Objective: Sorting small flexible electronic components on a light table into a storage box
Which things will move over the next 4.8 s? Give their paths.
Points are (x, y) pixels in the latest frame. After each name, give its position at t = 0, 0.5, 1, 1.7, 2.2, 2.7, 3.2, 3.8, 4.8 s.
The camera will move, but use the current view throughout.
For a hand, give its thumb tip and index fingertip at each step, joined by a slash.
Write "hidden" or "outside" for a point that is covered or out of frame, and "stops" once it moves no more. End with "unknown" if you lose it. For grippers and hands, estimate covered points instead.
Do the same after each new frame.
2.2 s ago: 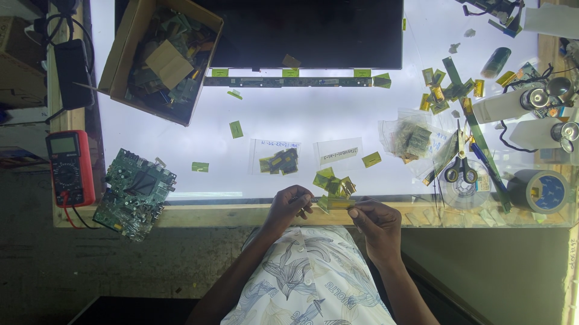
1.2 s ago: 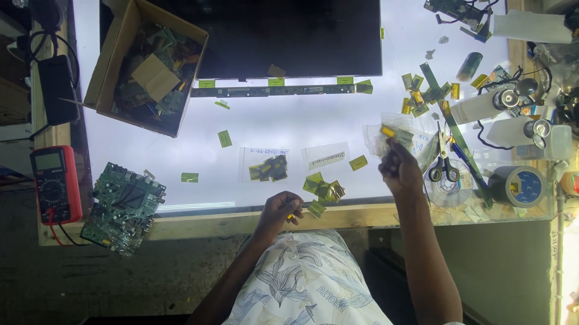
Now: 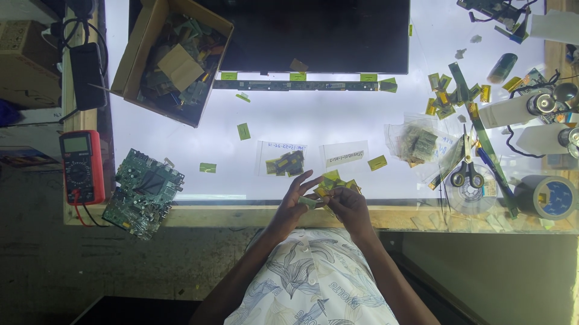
amber flex film chip: (326, 196) (344, 189) (349, 189) (334, 201) (331, 202) (332, 201) (334, 198) (338, 196) hidden
green flex film chip: (308, 201) (304, 197) (304, 198) (310, 200) (306, 198) (298, 195) (310, 198) (315, 195) (312, 199)
left hand: (310, 209)/(313, 171) (310, 202)/(311, 177) (313, 205)/(319, 195) (325, 201)/(324, 201) (319, 199)/(319, 199) (303, 204)/(308, 191) (308, 194)/(304, 190) (311, 193)/(310, 192) (313, 207)/(314, 188)
right hand: (324, 198)/(327, 197) (343, 196)/(342, 198) (347, 195)/(339, 199) (324, 208)/(326, 209) (338, 206)/(338, 211) (339, 207)/(339, 209) (342, 205)/(342, 206) (347, 202)/(345, 204) (334, 207)/(347, 181)

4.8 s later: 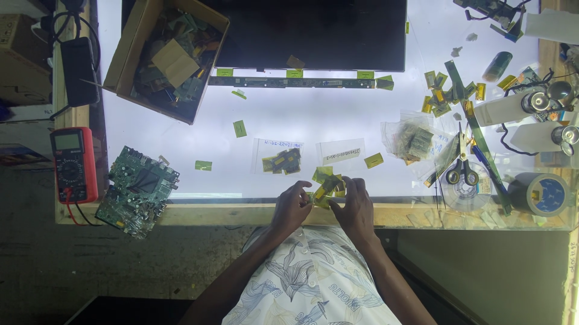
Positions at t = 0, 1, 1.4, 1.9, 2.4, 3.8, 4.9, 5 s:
bunch of yellow-green flex chips: (328, 185) (314, 175) stops
clear labelled zip bag: (340, 153) (346, 155) (324, 173) (317, 190) (321, 200) (309, 212) (282, 208) (286, 206)
left hand: (310, 205)/(311, 186) (307, 186)/(310, 175) (335, 195)/(324, 141) (321, 198)/(326, 166) (317, 200)/(325, 184) (319, 220)/(321, 192) (294, 222)/(289, 186) (298, 220)/(294, 183)
right hand: (330, 204)/(343, 178) (340, 166)/(339, 165) (325, 186)/(326, 181) (321, 190)/(322, 186) (317, 195)/(321, 191) (317, 200)/(307, 195) (331, 198)/(330, 197) (333, 198)/(332, 195)

